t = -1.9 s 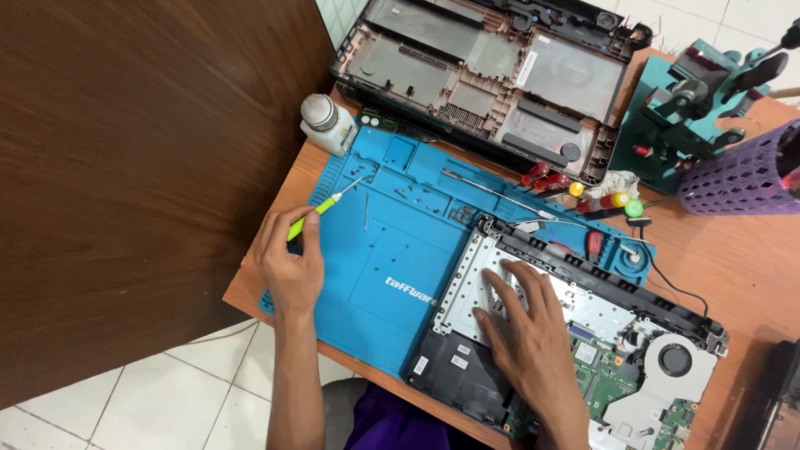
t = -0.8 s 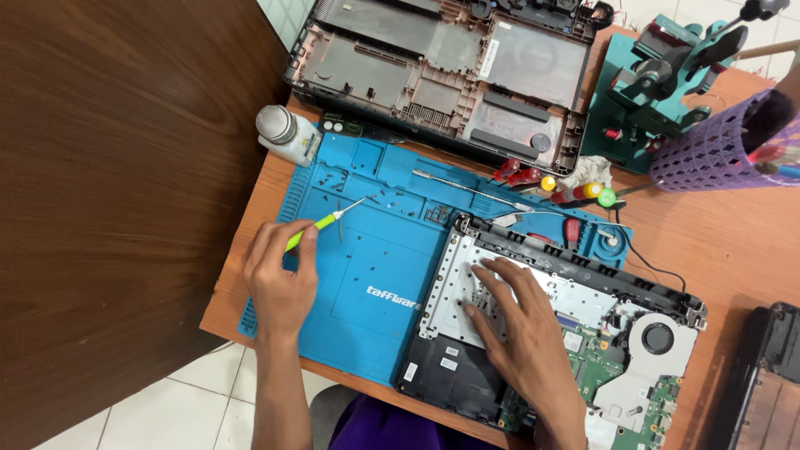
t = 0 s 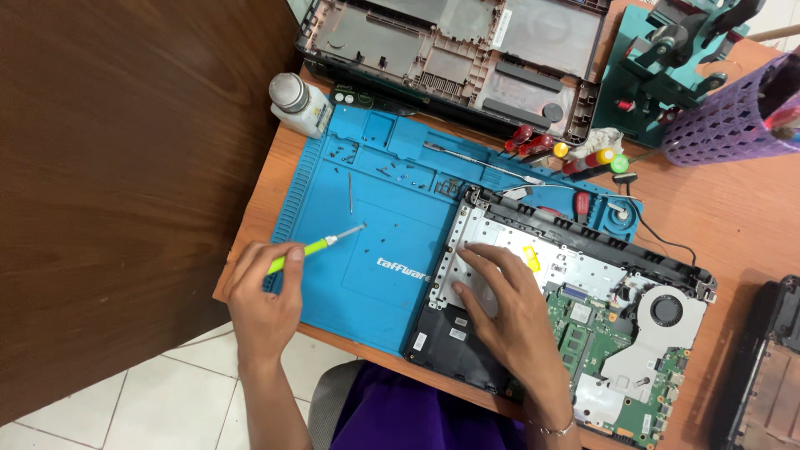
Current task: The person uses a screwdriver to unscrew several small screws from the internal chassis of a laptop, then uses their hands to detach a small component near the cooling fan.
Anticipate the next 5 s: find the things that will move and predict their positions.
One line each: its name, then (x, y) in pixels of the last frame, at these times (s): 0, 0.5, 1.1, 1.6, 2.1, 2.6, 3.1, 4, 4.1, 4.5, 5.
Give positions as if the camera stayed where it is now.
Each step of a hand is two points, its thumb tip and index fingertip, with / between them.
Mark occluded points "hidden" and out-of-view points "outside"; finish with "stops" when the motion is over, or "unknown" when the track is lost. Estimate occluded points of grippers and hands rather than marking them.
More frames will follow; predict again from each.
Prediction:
lime-green precision screwdriver: (315, 246) (383, 286) (396, 292) (453, 237) (489, 204) (502, 201) hidden hidden hidden hidden hidden
left hand: (298, 248)/(300, 249) (368, 283)/(366, 281) (384, 290)/(382, 282) (444, 245)/(429, 240) (482, 208)/(470, 204) (483, 216)/(514, 200) (482, 206)/(474, 201) (492, 211)/(486, 206) (496, 217)/(492, 209) (489, 206)/(486, 202) (484, 202)/(477, 200)
right hand: (456, 286)/(461, 248) (436, 288)/(436, 272) (449, 307)/(445, 296) (482, 266)/(507, 220) (497, 258)/(504, 220) stops

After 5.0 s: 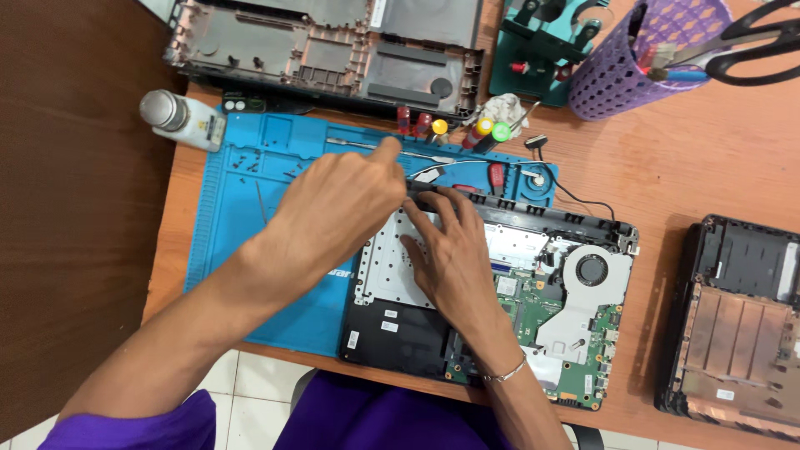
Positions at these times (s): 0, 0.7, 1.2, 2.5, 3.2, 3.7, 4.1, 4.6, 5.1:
lime-green precision screwdriver: hidden hidden hidden hidden hidden (315, 192) (262, 264) (241, 245) (254, 235)
left hand: (373, 188)/(365, 186) (380, 201)/(388, 188) (378, 192)/(381, 182) (374, 193)/(379, 183) (392, 181)/(359, 177) (344, 210)/(319, 204) (262, 270)/(247, 261) (235, 248)/(223, 244) (248, 240)/(237, 238)
right hand: (407, 244)/(408, 201) (406, 242)/(405, 202) (404, 244)/(408, 210) (405, 242)/(405, 199) (405, 242)/(404, 200) (399, 244)/(398, 204) (330, 269)/(326, 248) (325, 258)/(325, 249) (336, 255)/(330, 229)

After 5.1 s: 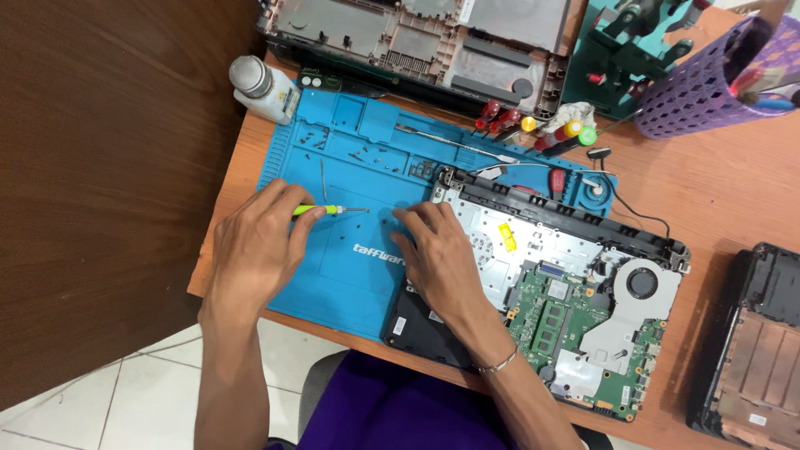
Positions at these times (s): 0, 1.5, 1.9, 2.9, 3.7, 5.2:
lime-green precision screwdriver: (324, 210) (377, 230) (419, 205) (454, 179) (443, 197) (450, 168)
left hand: (319, 214)/(306, 211) (367, 235)/(353, 229) (418, 214)/(398, 206) (451, 186)/(437, 173) (450, 204)/(430, 197) (442, 176)/(459, 168)
right hand: (398, 240)/(397, 214) (421, 240)/(425, 232) (450, 237)/(466, 203) (473, 229)/(490, 196) (467, 219)/(475, 215) (470, 228)/(489, 196)

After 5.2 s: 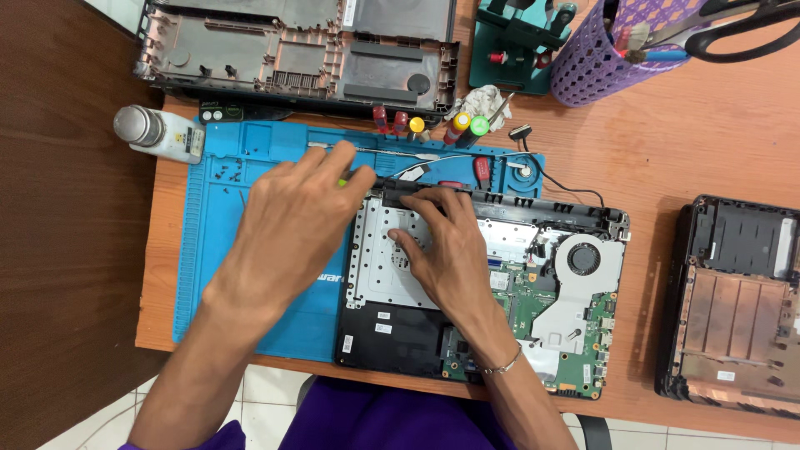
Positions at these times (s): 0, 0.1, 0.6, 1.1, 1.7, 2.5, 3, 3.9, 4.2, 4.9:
lime-green precision screwdriver: (342, 184) (350, 185) (333, 198) (239, 250) (208, 281) (227, 283) (253, 279) (294, 269) (318, 258) (358, 197)
left hand: (338, 193)/(351, 182) (344, 203)/(355, 189) (337, 206)/(314, 203) (241, 258)/(229, 247) (206, 287)/(200, 280) (225, 290)/(221, 287) (251, 285)/(245, 283) (291, 279)/(286, 273) (317, 266)/(306, 261) (354, 203)/(333, 206)
right hand: (392, 235)/(405, 199) (392, 234)/(404, 200) (386, 239)/(399, 204) (307, 248)/(306, 233) (303, 240)/(294, 231) (304, 274)/(300, 258) (321, 276)/(322, 258) (350, 267)/(353, 256) (363, 258)/(370, 249) (414, 236)/(419, 201)

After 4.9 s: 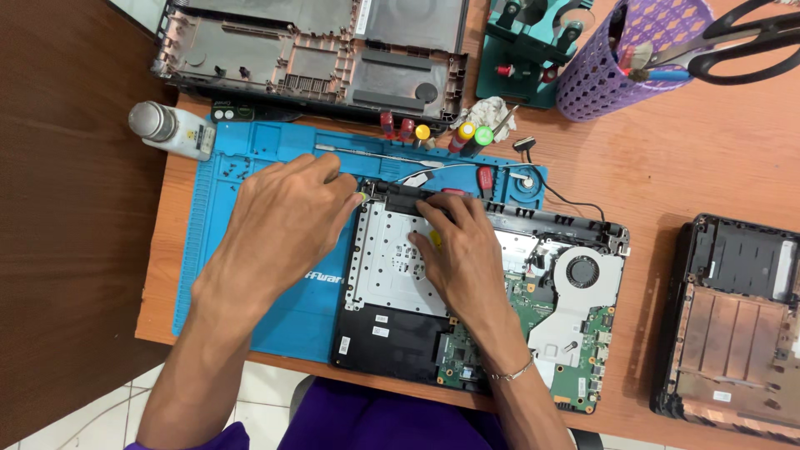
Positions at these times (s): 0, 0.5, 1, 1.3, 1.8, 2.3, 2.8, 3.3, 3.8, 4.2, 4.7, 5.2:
lime-green precision screwdriver: (360, 196) hidden hidden hidden hidden hidden (270, 243) (230, 261) (203, 262) (214, 266) (237, 269) (265, 264)
left hand: (356, 202)/(335, 204) (351, 200)/(364, 189) (365, 197)/(362, 194) (366, 196)/(363, 193) (350, 203)/(352, 195) (332, 203)/(333, 199) (273, 252)/(256, 250) (231, 268)/(222, 262) (198, 269)/(196, 265) (211, 275)/(208, 267) (235, 276)/(231, 267) (265, 270)/(261, 262)
right hand: (414, 238)/(420, 204) (413, 237)/(419, 203) (414, 235)/(420, 204) (413, 235)/(419, 204) (410, 235)/(415, 205) (408, 238)/(418, 203) (333, 252)/(330, 227) (305, 251)/(303, 246) (309, 242)/(301, 230) (294, 258)/(287, 235) (313, 258)/(312, 247) (334, 255)/(329, 244)

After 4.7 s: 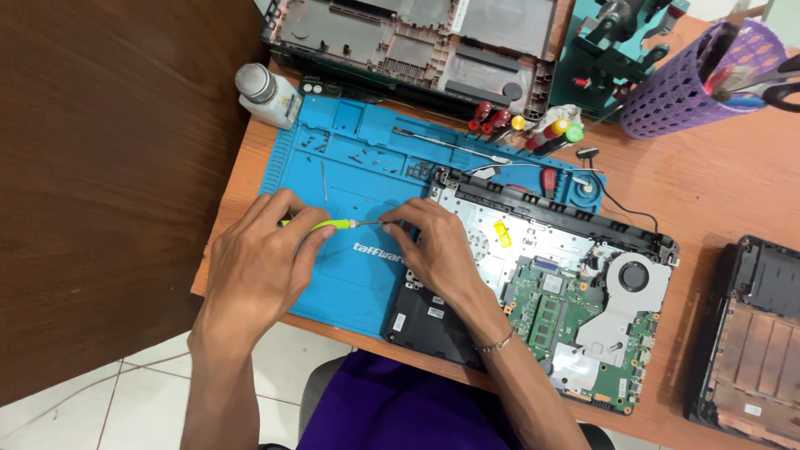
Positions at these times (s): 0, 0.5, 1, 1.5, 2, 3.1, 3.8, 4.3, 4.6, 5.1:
lime-green precision screwdriver: (330, 225) (359, 223) (379, 218) (430, 208) (450, 178) hidden hidden hidden hidden hidden
left hand: (329, 231)/(323, 223) (360, 229)/(355, 221) (379, 226)/(372, 218) (431, 219)/(421, 212) (446, 185)/(432, 182) (453, 185)/(460, 177) (443, 179)/(446, 177) (431, 181)/(438, 175) (434, 180)/(439, 174) (439, 181)/(448, 171)
right hand: (386, 230)/(385, 220) (408, 230)/(404, 218) (422, 227)/(419, 215) (449, 223)/(449, 207) (479, 221)/(483, 195) (480, 221)/(484, 195) (479, 221)/(482, 196) (477, 219)/(483, 193) stops

